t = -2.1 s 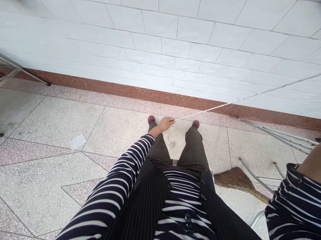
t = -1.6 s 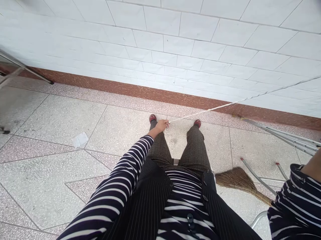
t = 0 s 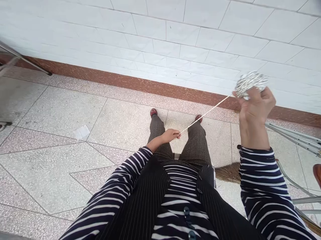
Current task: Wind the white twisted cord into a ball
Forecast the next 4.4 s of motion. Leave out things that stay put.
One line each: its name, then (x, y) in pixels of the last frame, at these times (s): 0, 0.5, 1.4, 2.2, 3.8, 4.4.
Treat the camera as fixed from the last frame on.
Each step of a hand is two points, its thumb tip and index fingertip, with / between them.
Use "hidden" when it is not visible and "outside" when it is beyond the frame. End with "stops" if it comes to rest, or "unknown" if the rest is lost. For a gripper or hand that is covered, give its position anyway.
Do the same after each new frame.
white twisted cord ball with loose strand: (250, 85) (202, 101) (195, 126) (209, 113) (268, 60) (217, 88)
left hand: (180, 135)/(180, 139) (196, 113)/(195, 105) (191, 125)/(188, 129) (191, 135)/(188, 141) (186, 125)/(188, 119) (199, 126)/(198, 129)
right hand: (247, 86)/(255, 85) (201, 104)/(205, 94) (194, 131)/(192, 120) (205, 117)/(213, 109) unknown

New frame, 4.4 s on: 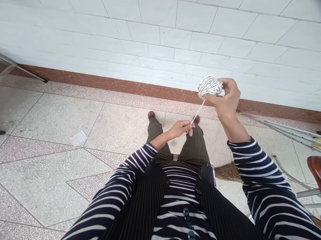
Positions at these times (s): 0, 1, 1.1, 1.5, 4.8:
white twisted cord ball with loose strand: (210, 87) (207, 95) (220, 85) (218, 82) (228, 58)
left hand: (195, 125)/(195, 129) (197, 112)/(196, 117) (192, 120)/(192, 125) (188, 132)/(187, 135) (190, 116)/(190, 122)

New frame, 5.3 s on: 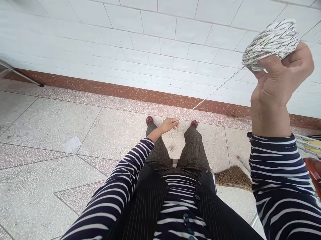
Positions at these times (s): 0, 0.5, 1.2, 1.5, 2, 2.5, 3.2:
white twisted cord ball with loose strand: (271, 44) (209, 76) (227, 74) (216, 76) (207, 86) (191, 120) (195, 122)
left hand: (179, 123)/(178, 127) (178, 110)/(180, 109) (183, 135)/(180, 139) (184, 114)/(184, 109) (191, 125)/(189, 133) (184, 121)/(180, 129) (183, 127)/(183, 131)
right hand: (258, 58)/(277, 46) (204, 85)/(217, 69) unknown

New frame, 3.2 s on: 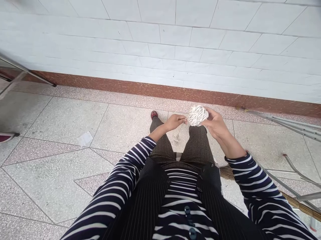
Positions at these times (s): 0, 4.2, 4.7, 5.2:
white twisted cord ball with loose strand: (198, 115) hidden outside outside

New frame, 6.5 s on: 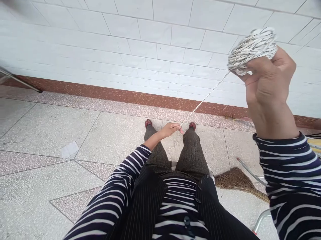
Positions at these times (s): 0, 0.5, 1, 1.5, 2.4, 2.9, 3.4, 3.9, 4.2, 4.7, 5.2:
white twisted cord ball with loose strand: (252, 51) (195, 99) (194, 111) (183, 132) (195, 113) (201, 100) (191, 106) (206, 95) (213, 89) (191, 101) (196, 103)
left hand: (182, 128)/(181, 134) (191, 116)/(193, 111) (188, 133)/(184, 138) (182, 123)/(182, 127) (185, 126)/(186, 131) (182, 129)/(182, 134) (190, 118)/(190, 121) (176, 130)/(177, 135) (171, 133)/(174, 136) (191, 114)/(192, 113) (179, 139)/(179, 144)
right hand: (239, 62)/(252, 57) (193, 107)/(195, 91) (192, 118)/(195, 108) (184, 138)/(183, 129) (195, 117)/(197, 110) (199, 105)/(203, 97) (191, 110)/(194, 102) (208, 97)/(208, 90) (214, 95)/(215, 86) (189, 108)/(195, 96) unknown

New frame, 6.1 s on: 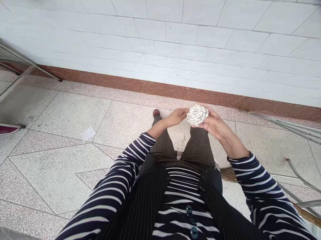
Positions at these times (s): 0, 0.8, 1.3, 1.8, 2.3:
white twisted cord ball with loose strand: (197, 115) (219, 88) (218, 90) (206, 84) (241, 66)
left hand: (190, 114)/(194, 115) (185, 121)/(188, 121) (181, 120)/(183, 118) (193, 110)/(193, 117) (185, 123)/(185, 128)
right hand: (200, 120)/(197, 104) (218, 96)/(227, 80) (218, 98)/(229, 77) (201, 93)/(217, 73) (235, 75)/(260, 61)

